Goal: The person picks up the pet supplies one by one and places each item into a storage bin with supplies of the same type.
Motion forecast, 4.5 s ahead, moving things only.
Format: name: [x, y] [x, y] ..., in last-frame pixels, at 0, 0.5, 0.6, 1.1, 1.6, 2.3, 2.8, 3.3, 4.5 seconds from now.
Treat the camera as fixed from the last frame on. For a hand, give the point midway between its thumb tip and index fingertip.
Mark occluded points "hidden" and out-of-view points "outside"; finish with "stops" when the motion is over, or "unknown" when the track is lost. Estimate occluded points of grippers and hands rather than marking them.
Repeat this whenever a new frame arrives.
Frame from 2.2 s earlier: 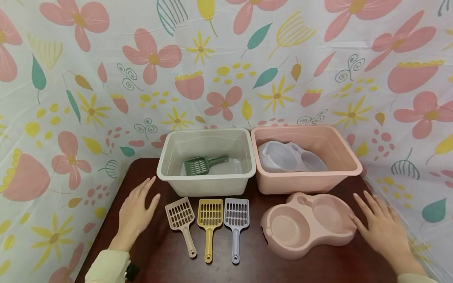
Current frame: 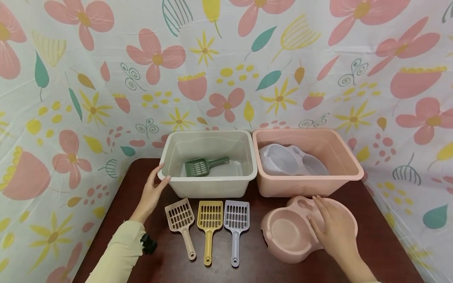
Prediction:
right hand: [317, 206] [291, 212] [287, 213] [270, 215] [258, 223] [250, 236] [247, 242] [243, 244] [241, 243]

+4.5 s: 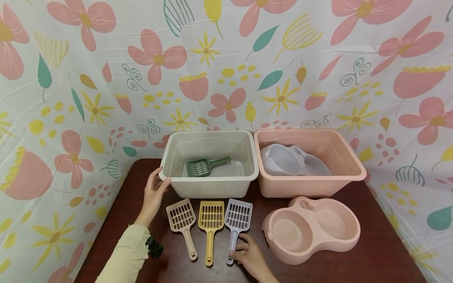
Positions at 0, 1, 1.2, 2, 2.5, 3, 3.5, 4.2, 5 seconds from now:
lavender litter scoop: [236, 225] [236, 228] [237, 228] [237, 228] [234, 228] [235, 225] [239, 213] [241, 200] [242, 178]
right hand: [243, 244] [242, 247] [243, 248] [245, 250] [243, 251] [244, 248] [248, 237] [252, 222] [252, 200]

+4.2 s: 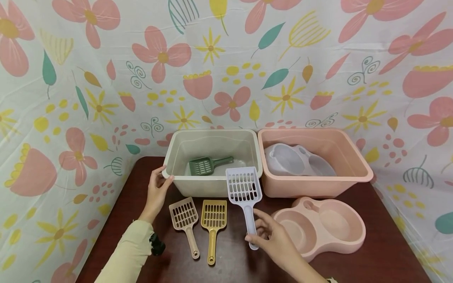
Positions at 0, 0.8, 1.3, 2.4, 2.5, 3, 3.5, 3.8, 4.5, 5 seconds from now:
lavender litter scoop: [245, 200] [246, 178] [242, 168] [236, 154] [235, 151] [233, 148] [232, 146] [231, 145] [231, 147] [231, 155]
right hand: [255, 223] [255, 201] [253, 191] [245, 170] [244, 168] [242, 164] [242, 160] [241, 159] stops

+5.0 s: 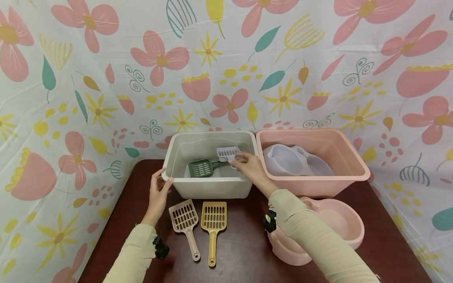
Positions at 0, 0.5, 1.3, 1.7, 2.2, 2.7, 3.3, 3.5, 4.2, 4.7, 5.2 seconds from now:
lavender litter scoop: [229, 156] [225, 172] stops
right hand: [239, 157] [241, 154] [242, 157] [240, 165] [234, 180] [231, 195] [231, 209] [230, 216] [227, 231] [226, 238] [225, 238]

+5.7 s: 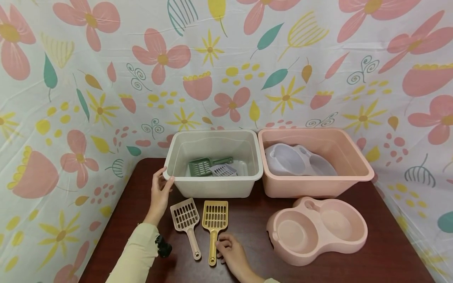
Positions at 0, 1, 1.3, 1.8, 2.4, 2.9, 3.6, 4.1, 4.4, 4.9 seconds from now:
yellow litter scoop: [215, 226] [215, 227] [214, 229] [214, 227] [212, 228] [212, 227] [214, 222] [218, 217] [222, 213] [227, 207]
right hand: [224, 240] [222, 240] [221, 241] [221, 241] [219, 245] [220, 245] [222, 242] [226, 235] [231, 231] [236, 227]

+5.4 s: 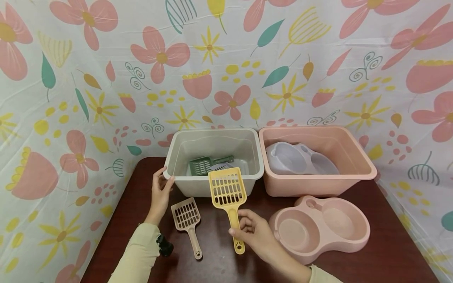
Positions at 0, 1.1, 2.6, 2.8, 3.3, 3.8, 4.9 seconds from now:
yellow litter scoop: [230, 203] [231, 190] [230, 164] [230, 160] [233, 153] [231, 149] [234, 145]
right hand: [239, 223] [241, 209] [241, 181] [242, 176] [244, 167] [243, 163] [243, 156]

